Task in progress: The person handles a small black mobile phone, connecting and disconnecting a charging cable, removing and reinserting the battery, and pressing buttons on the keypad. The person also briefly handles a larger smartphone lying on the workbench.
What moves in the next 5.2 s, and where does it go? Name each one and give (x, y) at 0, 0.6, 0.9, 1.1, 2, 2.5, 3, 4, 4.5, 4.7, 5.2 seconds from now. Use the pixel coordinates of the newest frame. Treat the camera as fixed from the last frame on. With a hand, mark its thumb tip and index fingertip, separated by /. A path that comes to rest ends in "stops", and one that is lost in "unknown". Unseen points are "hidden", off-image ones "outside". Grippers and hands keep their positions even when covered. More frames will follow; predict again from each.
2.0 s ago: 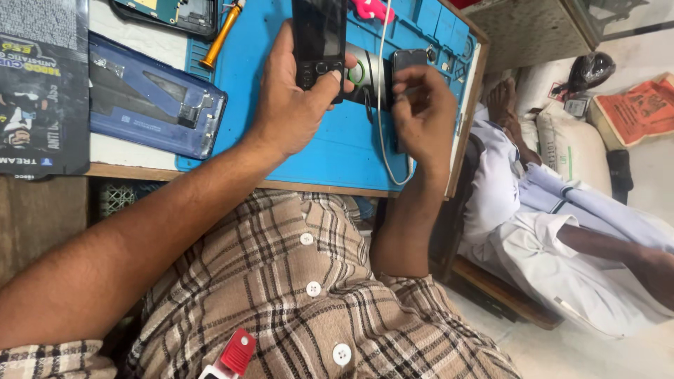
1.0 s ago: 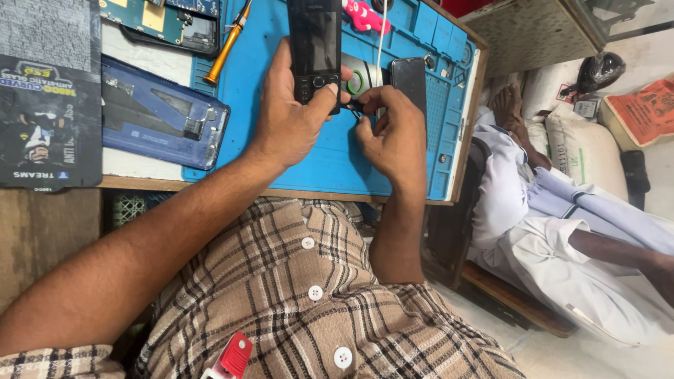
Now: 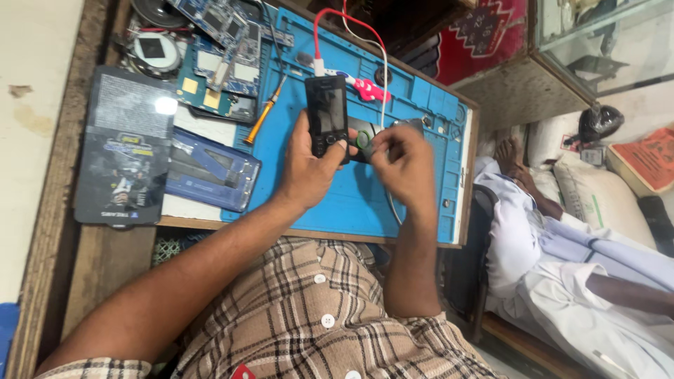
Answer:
small black keypad phone: (327, 116) (319, 99) (315, 106) (321, 107) (331, 115) (334, 116) (333, 114) (333, 118) (332, 119) (334, 120) (325, 118)
red charging cable: (335, 12) outside (300, 7) (309, 6) (340, 8) (343, 12) (340, 11) (330, 49) (332, 54) (332, 50) (348, 16)
left hand: (341, 141)/(335, 118) (338, 133)/(319, 106) (333, 135)/(322, 110) (334, 134)/(326, 111) (342, 139)/(338, 118) (345, 141)/(341, 120) (343, 145)/(337, 123) (342, 147)/(336, 127) (342, 147)/(336, 125) (343, 147)/(337, 126) (340, 143)/(334, 118)
right hand: (379, 144)/(379, 140) (342, 47)/(347, 35) (356, 78)/(362, 70) (342, 94)/(348, 89) (377, 116)/(379, 111) (363, 121)/(358, 114) (360, 123)/(355, 117) (358, 128)/(351, 122) (357, 128)/(352, 123) (358, 129)/(353, 123) (356, 126)/(351, 118)

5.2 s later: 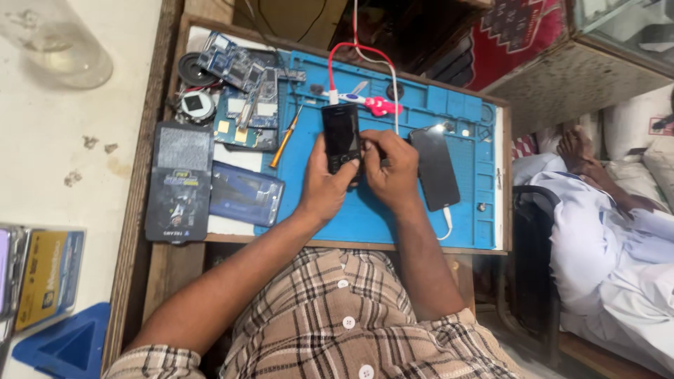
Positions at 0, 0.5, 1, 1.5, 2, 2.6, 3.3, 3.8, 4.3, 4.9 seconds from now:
small black keypad phone: (341, 138) (341, 139) (341, 138) (359, 149) (380, 176) (380, 174) (362, 149) (366, 142) (354, 143) (358, 145)
red charging cable: (348, 44) (348, 45) (350, 45) (378, 54) (436, 104) (431, 96) (380, 85) (383, 81) (363, 53) (374, 53)
left hand: (358, 159)/(350, 137) (357, 160)/(350, 140) (357, 162)/(350, 139) (375, 175)/(366, 149) (384, 197)/(380, 166) (380, 199)/(378, 162) (365, 177)/(353, 140) (356, 171)/(337, 139) (366, 163)/(351, 129) (370, 166)/(357, 131)
right hand: (370, 141)/(364, 135) (369, 143)/(363, 135) (368, 143)/(364, 135) (395, 134)/(387, 128) (416, 127)/(409, 141) (409, 129)/(408, 139) outside (104, 315)/(16, 222) (397, 154)/(399, 147) (379, 165)/(378, 156)

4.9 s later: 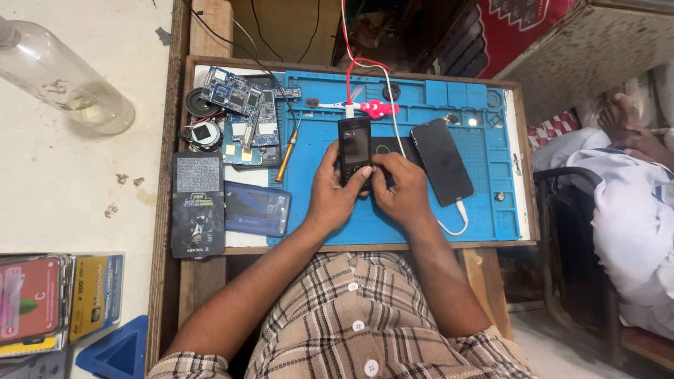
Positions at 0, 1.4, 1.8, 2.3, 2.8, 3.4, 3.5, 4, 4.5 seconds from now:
small black keypad phone: (355, 151) (361, 149) (364, 152) (364, 151) (366, 152) (367, 154) stops
red charging cable: (357, 60) (370, 61) (379, 62) (379, 60) (381, 58) (381, 62) (381, 57) (378, 65) (388, 63)
left hand: (369, 169)/(353, 137) (369, 170)/(361, 145) (370, 176)/(355, 139) (370, 175)/(358, 140) (372, 175)/(357, 138) (376, 190)/(354, 134) (375, 189)/(354, 135) (382, 187)/(357, 148) (383, 185)/(360, 145)

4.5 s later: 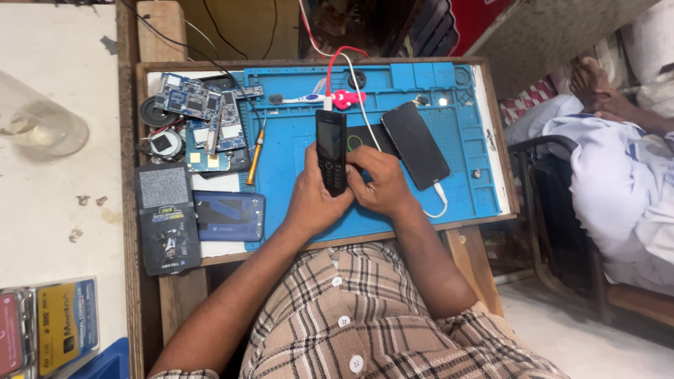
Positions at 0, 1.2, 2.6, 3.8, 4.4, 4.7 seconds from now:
right hand: (346, 167)/(345, 160) (353, 156)/(347, 144) (352, 157)/(348, 153) stops

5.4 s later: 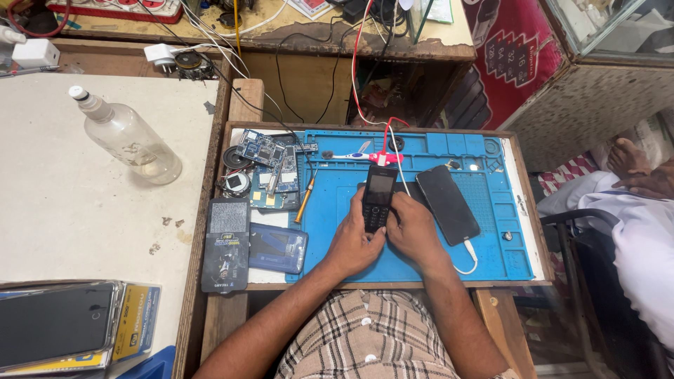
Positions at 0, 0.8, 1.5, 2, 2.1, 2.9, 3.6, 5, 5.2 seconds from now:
right hand: (390, 211)/(385, 205) (390, 212)/(386, 206) (389, 211)/(385, 204) (389, 211)/(384, 203) (389, 210)/(384, 202) (390, 210)/(384, 203) (389, 210)/(387, 205) (390, 205)/(384, 196) (393, 204)/(386, 189)

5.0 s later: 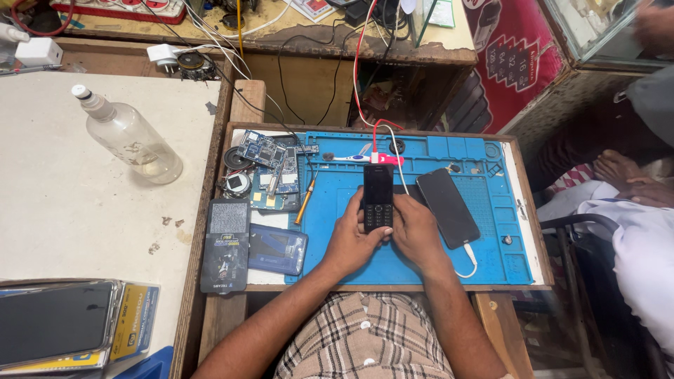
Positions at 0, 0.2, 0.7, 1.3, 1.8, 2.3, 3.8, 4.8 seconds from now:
small black keypad phone: (378, 198) (378, 200) (391, 210) (381, 226) (383, 227) (383, 229) (390, 209) (383, 201)
red charging cable: (380, 121) (380, 121) (402, 127) (381, 130) (383, 132) (385, 132) (403, 124) (380, 122)
left hand: (387, 230)/(365, 183) (387, 230)/(363, 182) (396, 246)/(380, 190) (369, 202)/(372, 192) (371, 205)/(373, 198) (373, 207)/(375, 198) (398, 247)/(379, 186) (398, 238)/(373, 185)
right hand: (391, 207)/(385, 198) (394, 206)/(387, 191) (409, 195)/(403, 186) (391, 208)/(388, 201) (391, 206)/(388, 197) (392, 207)/(390, 202) (405, 192)/(404, 180) (392, 202)/(392, 185)

